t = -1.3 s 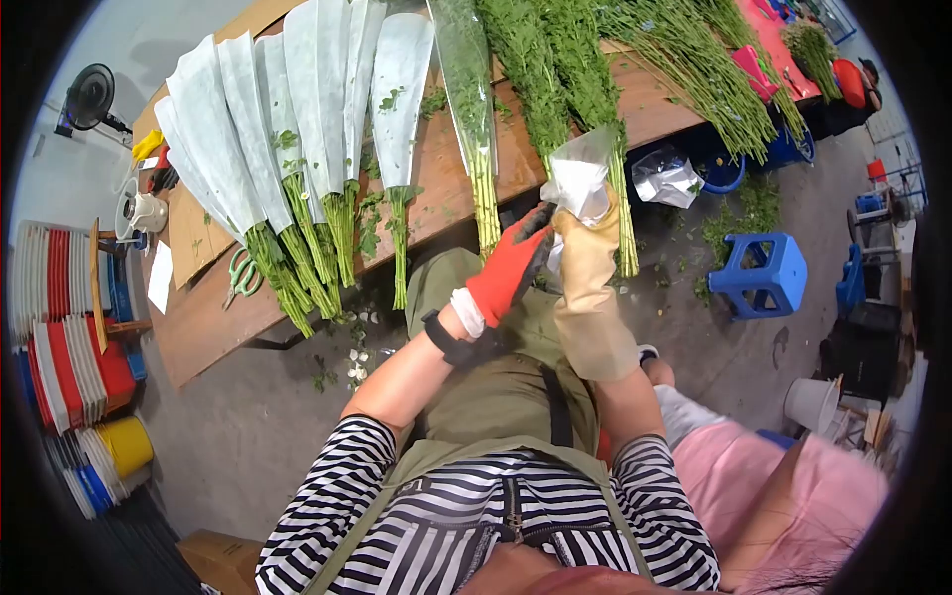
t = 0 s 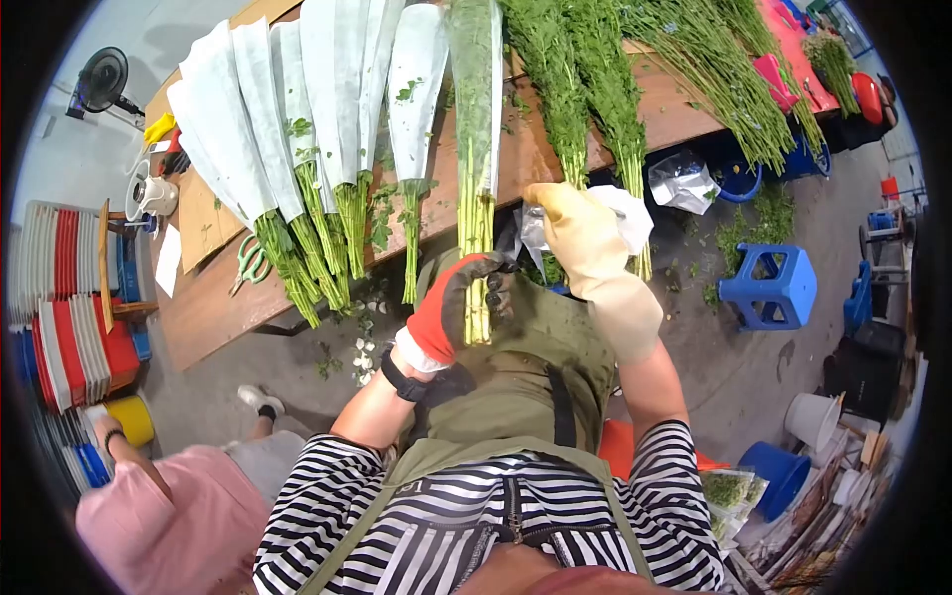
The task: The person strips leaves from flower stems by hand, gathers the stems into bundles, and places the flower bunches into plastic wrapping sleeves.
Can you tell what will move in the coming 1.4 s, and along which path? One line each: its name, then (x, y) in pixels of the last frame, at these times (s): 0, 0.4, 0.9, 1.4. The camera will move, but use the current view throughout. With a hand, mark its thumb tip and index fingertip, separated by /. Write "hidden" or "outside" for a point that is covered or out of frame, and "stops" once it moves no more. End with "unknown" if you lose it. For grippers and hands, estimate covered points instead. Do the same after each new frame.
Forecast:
green stem bunch in clear plastic sleeve: (476, 146) (476, 151) (475, 155) (528, 180)
crumpled white and clear plastic wrapping: (620, 219) (602, 222) (587, 204) (641, 165)
left hand: (488, 258)/(504, 264) (491, 267)/(500, 277) (497, 263)/(510, 259) (464, 354)/(468, 329)
right hand: (549, 210)/(535, 190) (499, 212)/(521, 190) (503, 219)/(504, 220) (663, 119)/(661, 120)

